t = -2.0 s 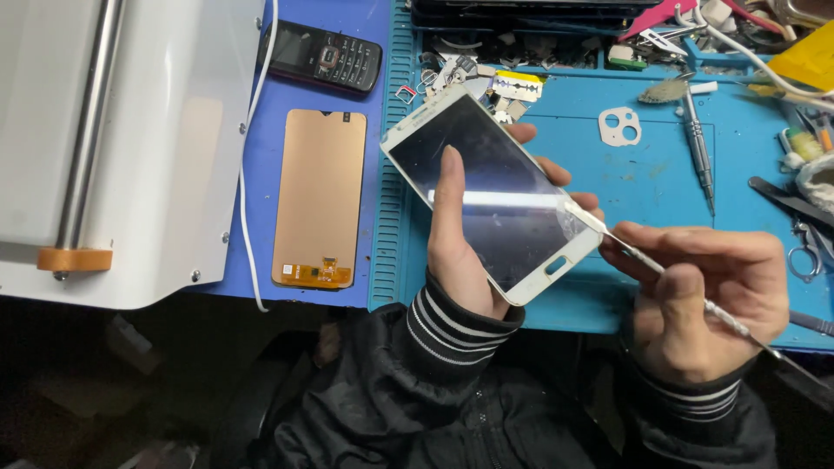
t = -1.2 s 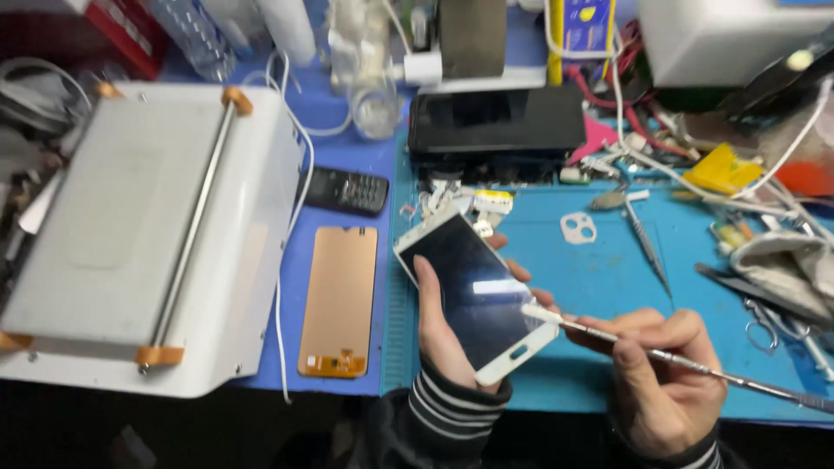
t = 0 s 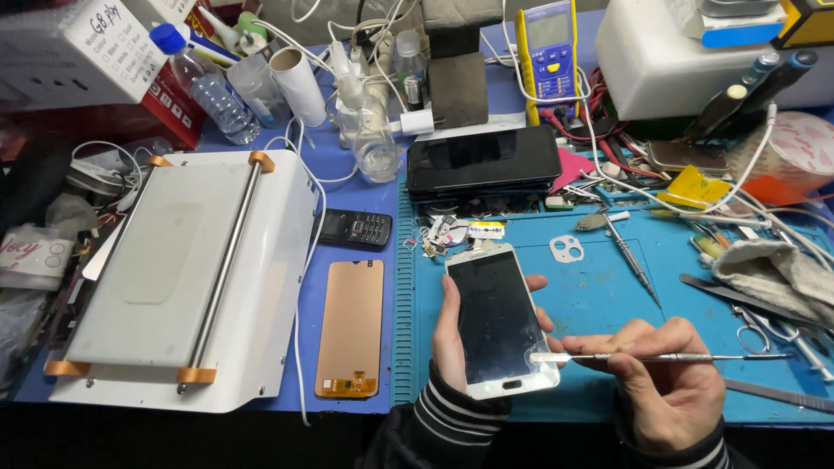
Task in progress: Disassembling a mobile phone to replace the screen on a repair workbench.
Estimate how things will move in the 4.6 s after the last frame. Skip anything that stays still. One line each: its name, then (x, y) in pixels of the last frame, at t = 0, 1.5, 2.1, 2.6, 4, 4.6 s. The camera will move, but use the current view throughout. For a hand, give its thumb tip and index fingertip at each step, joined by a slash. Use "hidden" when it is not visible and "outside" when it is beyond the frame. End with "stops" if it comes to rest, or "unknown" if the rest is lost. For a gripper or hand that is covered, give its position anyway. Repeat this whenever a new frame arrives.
white smartphone with cracked screen: (499, 318) (427, 303) (429, 307) (448, 303) (461, 297) (475, 293)
metal pry spudger: (658, 357) (627, 360) (620, 374) (629, 359) (632, 367) (625, 370)
left hand: (442, 274)/(535, 274) (475, 296)/(442, 258) (480, 291)/(442, 262) (451, 282)/(458, 255) (423, 271)/(478, 253) (420, 265)/(501, 255)
right hand: (613, 363)/(636, 351) (598, 343)/(625, 326) (583, 351)/(607, 338) (599, 352)/(633, 332) (600, 363)/(636, 343) (591, 370)/(617, 348)

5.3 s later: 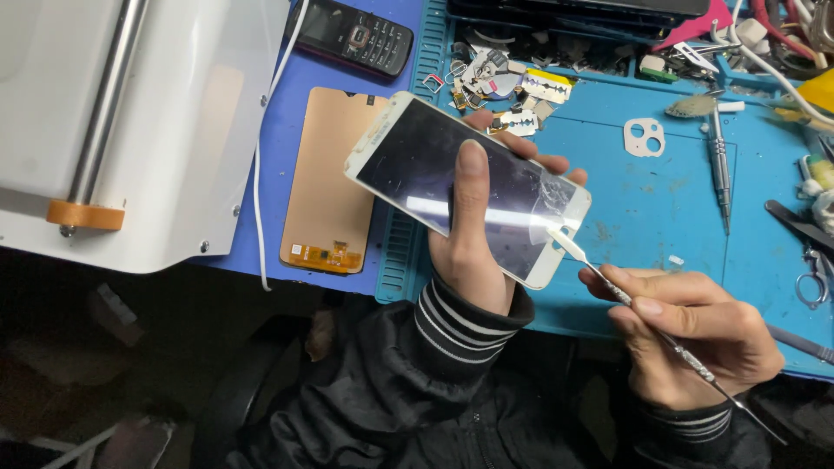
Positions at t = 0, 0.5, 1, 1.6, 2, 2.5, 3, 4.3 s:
white smartphone with cracked screen: (467, 190) (492, 178) (488, 174) (484, 174) (503, 171) (481, 179) (467, 185) (469, 174)
metal pry spudger: (665, 336) (659, 347) (649, 348) (648, 349) (653, 351) (641, 348) (633, 346) (702, 303)
left hand: (475, 156)/(487, 109) (442, 136)/(534, 107) (430, 137)/(529, 101) (423, 139)/(523, 101) (427, 131)/(552, 113) (418, 147)/(509, 106) (442, 148)/(488, 111) (425, 150)/(504, 104)
right hand: (618, 320)/(658, 313) (614, 332)/(649, 321) (606, 334)/(639, 326) (603, 335)/(638, 325) (603, 335)/(641, 325) (597, 333)/(629, 328) (595, 330)/(625, 324) (662, 294)/(709, 274)

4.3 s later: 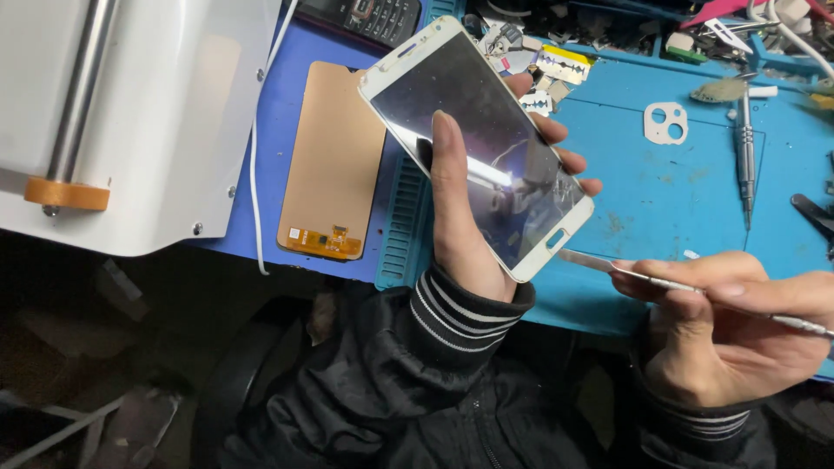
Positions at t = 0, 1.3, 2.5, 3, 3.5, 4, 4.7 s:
white smartphone with cracked screen: (481, 154) (489, 151) (491, 163) (447, 162) (427, 169) (453, 176) (502, 167)
metal pry spudger: (723, 297) (707, 303) (670, 323) (638, 336) (601, 339) (625, 325) (682, 306)
left hand: (435, 127)/(521, 77) (438, 135)/(546, 89) (423, 132)/(520, 94) (455, 138)/(468, 88) (552, 163)/(445, 94) (595, 192)/(501, 72) (537, 128)/(556, 101)
right hand: (681, 286)/(733, 267) (663, 294)/(728, 283) (621, 308)/(673, 292) (598, 318)/(633, 311) (563, 319)/(601, 311) (590, 294)/(631, 292) (631, 287)/(664, 291)

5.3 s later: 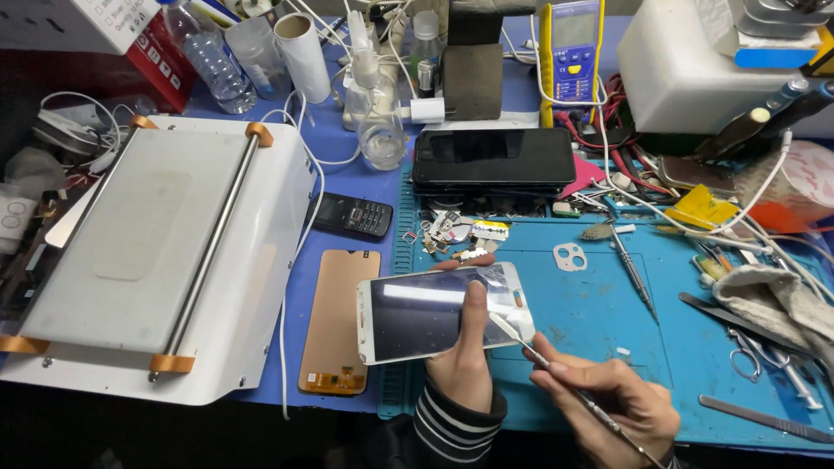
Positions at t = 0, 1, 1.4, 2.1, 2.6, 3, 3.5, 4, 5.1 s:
white smartphone with cracked screen: (444, 313) (438, 312) (442, 313) (450, 316) (457, 319) (452, 319) (449, 316) (458, 321) (462, 324)
metal pry spudger: (580, 395) (628, 379) (625, 365) (629, 382) (632, 375) (633, 375) (624, 376) stops
left hand: (476, 287)/(460, 262) (430, 283)/(445, 268) (431, 286)/(449, 265) (465, 295)/(456, 270) (475, 296)/(468, 271) (469, 298)/(464, 271) (470, 297)/(455, 269) (481, 304)/(472, 272) (444, 290)/(476, 277)
right hand: (540, 389)/(557, 381) (605, 370)/(641, 367) (609, 360)/(648, 350) (608, 366)/(652, 368) (615, 355)/(661, 364) (612, 356)/(659, 360) (608, 364)/(657, 367) (602, 364)/(652, 372) (613, 359)/(658, 369)

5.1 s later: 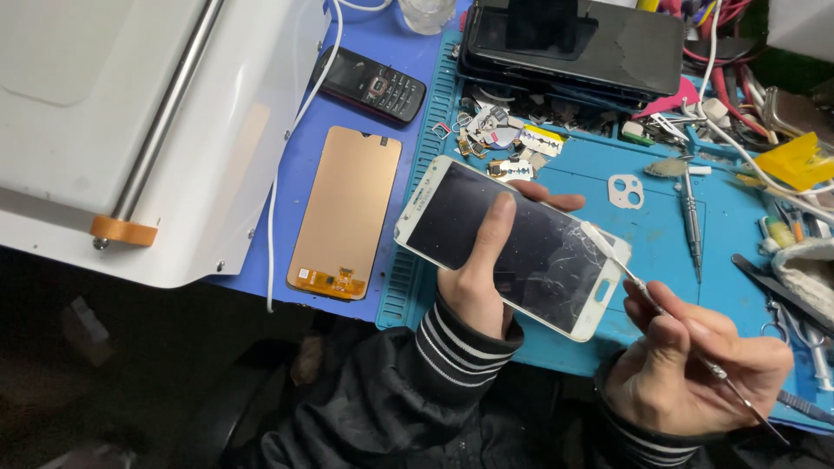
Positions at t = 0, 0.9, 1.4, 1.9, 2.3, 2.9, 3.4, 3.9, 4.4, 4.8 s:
white smartphone with cracked screen: (513, 248) (498, 234) (503, 235) (504, 236) (487, 225) (487, 227) (479, 216) (481, 218) (476, 220) (474, 222)
metal pry spudger: (680, 330) (679, 330) (666, 330) (651, 329) (660, 339) (640, 339) (644, 350) (688, 349) stops
left hand: (503, 203)/(541, 195) (498, 189)/(532, 183) (510, 192)/(539, 185) (519, 196)/(535, 182) (501, 190)/(505, 173) (509, 193)/(514, 175) (506, 195)/(491, 171) (497, 195)/(478, 170) (517, 206)/(474, 168) (520, 208)/(473, 168)
right hand: (670, 314)/(718, 332) (661, 310)/(708, 325) (645, 310)/(693, 326) (622, 308)/(666, 325) (646, 326)/(689, 329) (617, 330)/(662, 335) (625, 338)/(670, 341) (679, 338)/(728, 344) (686, 329)/(745, 341) (680, 324)/(737, 338)

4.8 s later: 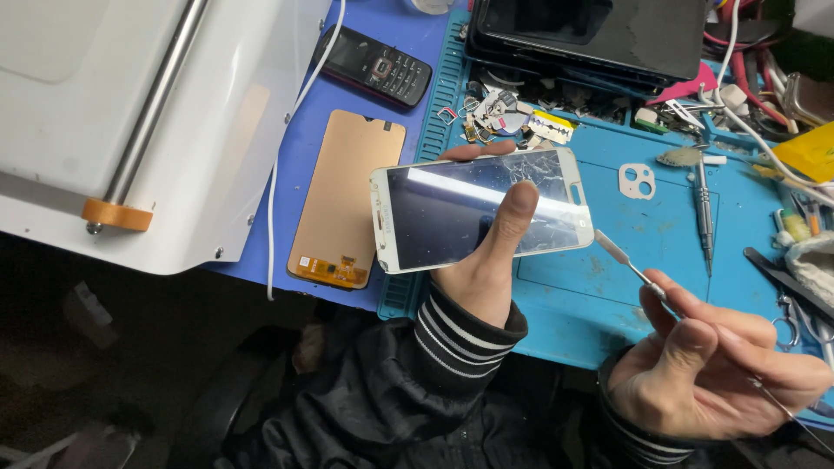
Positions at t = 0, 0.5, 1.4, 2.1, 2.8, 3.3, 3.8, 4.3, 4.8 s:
white smartphone with cracked screen: (483, 210) (482, 210) (503, 213) (546, 203) (545, 206) (542, 209) (542, 211) (551, 209) (557, 209)
metal pry spudger: (710, 343) (712, 345) (629, 344) (666, 330) (705, 334) (704, 332) (696, 333) stops
left hand: (534, 196)/(483, 152) (540, 196)/(485, 151) (555, 192)/(520, 151) (543, 205)/(548, 167) (554, 207)/(545, 150) (559, 204)/(555, 162) (560, 211)/(545, 151) (560, 219)/(548, 142) (561, 215)/(556, 145)
right hand: (700, 319)/(760, 335) (700, 321)/(762, 335) (613, 351)/(650, 351) (654, 332)/(659, 334) (705, 326)/(748, 323) (707, 326)/(748, 320) (686, 323)/(732, 322) (681, 315)/(744, 325) (684, 317)/(743, 330)

